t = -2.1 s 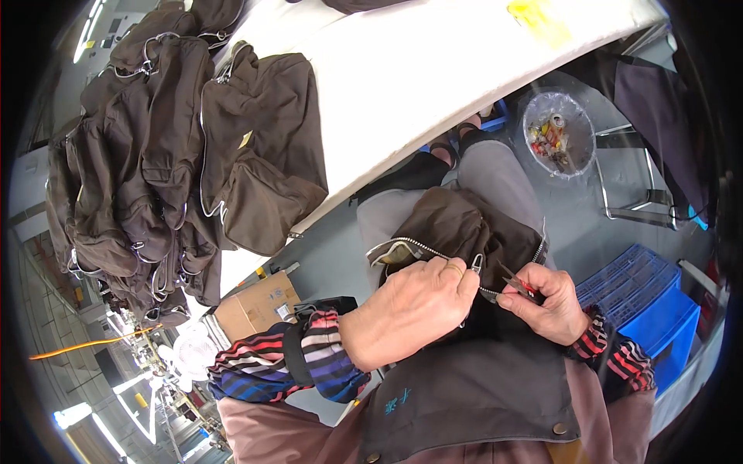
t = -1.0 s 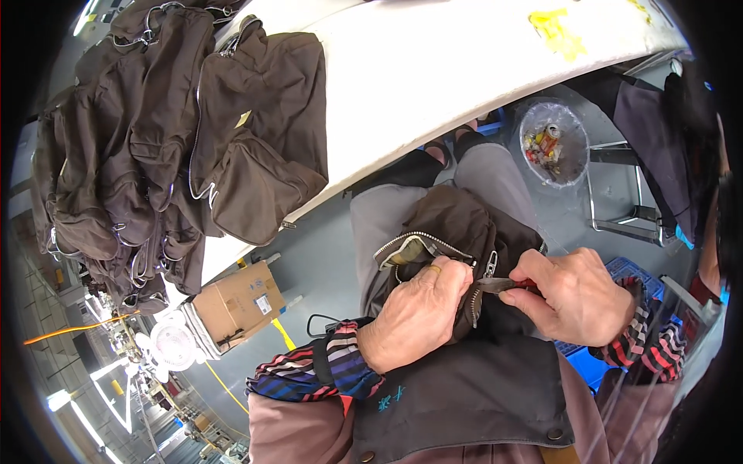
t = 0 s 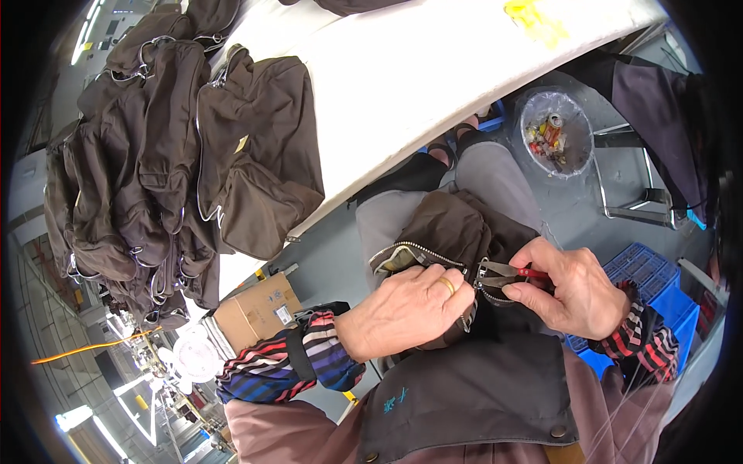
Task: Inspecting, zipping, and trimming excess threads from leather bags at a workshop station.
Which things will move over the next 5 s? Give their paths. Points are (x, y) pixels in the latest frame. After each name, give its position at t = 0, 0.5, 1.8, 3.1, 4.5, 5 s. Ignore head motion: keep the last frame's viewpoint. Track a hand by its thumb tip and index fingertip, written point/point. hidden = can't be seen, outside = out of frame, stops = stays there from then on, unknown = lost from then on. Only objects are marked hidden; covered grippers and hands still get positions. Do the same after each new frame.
dark brown zippered bag: (455, 246) (450, 246) (447, 243) (457, 256) (475, 255) (473, 253)
red-handled thread snips: (514, 275) (502, 287) (504, 279) (516, 304) (560, 276) (560, 278)
left hand: (441, 304)/(452, 294) (448, 302)/(460, 289) (454, 301)/(469, 284) (434, 298)/(429, 296) (514, 289)/(520, 279) (513, 313)/(520, 304)
right hand: (514, 293)/(528, 268) (504, 298)/(523, 282) (507, 290)/(530, 276) (503, 311)/(509, 302) (533, 294)/(529, 298) (536, 293)/(531, 297)

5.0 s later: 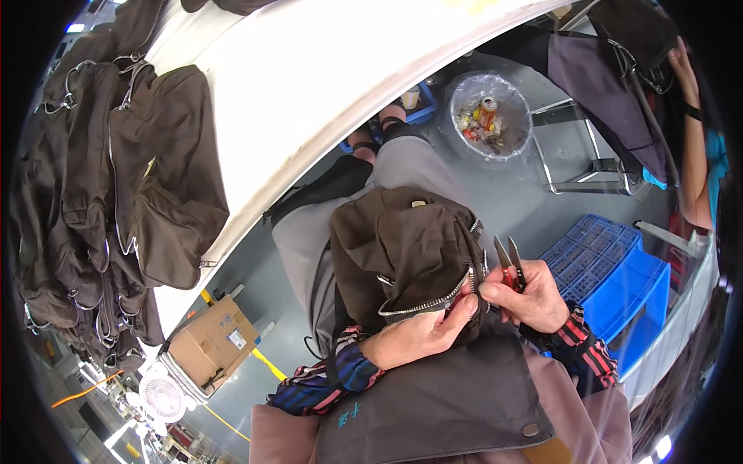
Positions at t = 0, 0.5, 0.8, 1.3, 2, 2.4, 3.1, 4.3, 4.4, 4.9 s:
red-handled thread snips: (511, 267) (537, 265) (513, 273) (525, 275) (511, 279) (506, 280) (502, 282) (501, 287) (501, 291) (504, 286)
left hand: (462, 312)/(470, 300) (466, 312)/(477, 300) (474, 305)/(475, 303) (467, 307)/(471, 301) (447, 285)/(446, 278) (432, 292)/(455, 278) (434, 295)/(458, 279) (445, 294)/(459, 277) stops
right hand: (484, 287)/(480, 292) (501, 280)/(500, 278) (488, 286)/(502, 281) (510, 286)/(509, 294) (511, 295)/(516, 271) (510, 295)/(514, 271) (512, 295)/(515, 271) (510, 299)/(519, 281) stops

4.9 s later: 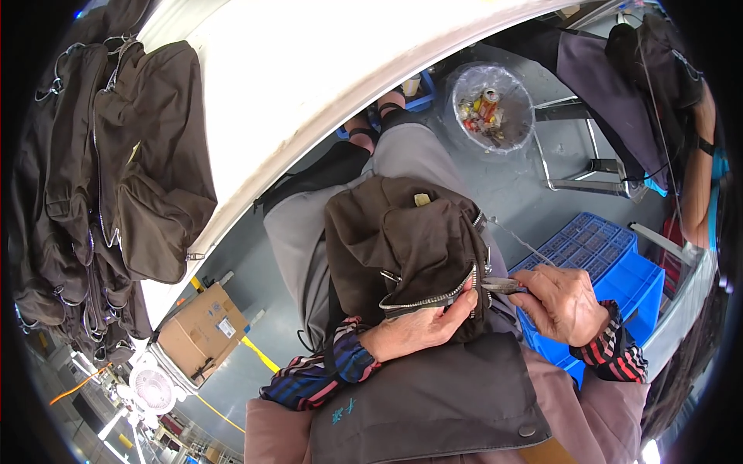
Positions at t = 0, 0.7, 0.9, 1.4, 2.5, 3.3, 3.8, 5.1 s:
dark brown zippered bag: (405, 246) (405, 246) (403, 246) (404, 245) (405, 247) (396, 263) (397, 265) (357, 258)
red-handled thread snips: (506, 285) (506, 288) (502, 283) (540, 233) (497, 258) (483, 284) (479, 252) (485, 255)
left hand: (447, 294)/(462, 275) (451, 300)/(459, 275) (450, 299)/(462, 276) (450, 296)/(460, 275) (430, 283)/(451, 267) (422, 320)/(444, 302) (432, 324)/(445, 315) (366, 312)/(362, 280)
right hand: (514, 300)/(522, 282) (512, 301)/(517, 283) (510, 299)/(515, 280) (543, 247)/(533, 249) (480, 277)/(480, 286) (459, 317)/(466, 314) (460, 276)/(471, 288) (458, 271)/(450, 283)

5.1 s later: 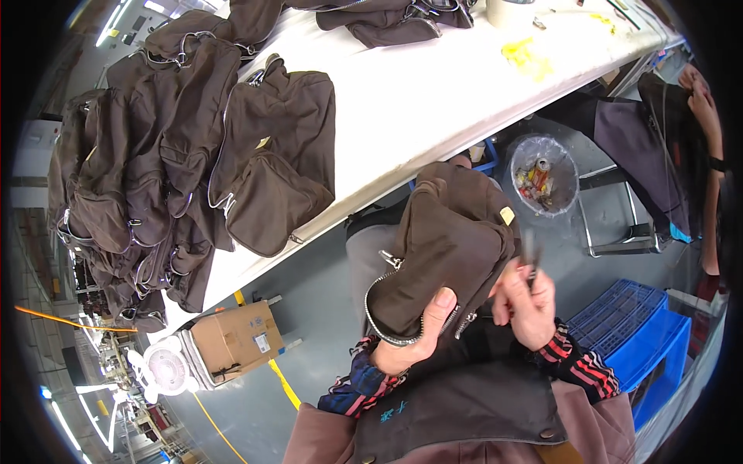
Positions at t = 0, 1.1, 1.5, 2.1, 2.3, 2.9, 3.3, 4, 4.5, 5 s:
dark brown zippered bag: (441, 249) (431, 236) (463, 233) (466, 234) (468, 234) (469, 234) (464, 236) (460, 224) stops
red-handled thread snips: (529, 261) (482, 237) (541, 243) (551, 261) (550, 263) (574, 259) (538, 247) (524, 238) (549, 270) (526, 269)
left hand: (441, 293)/(442, 268) (459, 256)/(457, 242) (512, 256)/(510, 248) (524, 257)/(516, 278) (525, 255)/(520, 274) (526, 258)/(513, 275) (504, 297)/(501, 286) (494, 273)/(508, 259) (492, 267)/(499, 260) (494, 265)/(497, 259)
right hand: (509, 272)/(503, 284) (474, 249)/(464, 240) (533, 252)/(525, 253) (528, 272)/(539, 268) (527, 275)/(536, 273) (557, 272)/(557, 270) (528, 254)/(532, 244) (523, 246)/(517, 240) (541, 280)/(546, 254) (531, 280)/(541, 271)

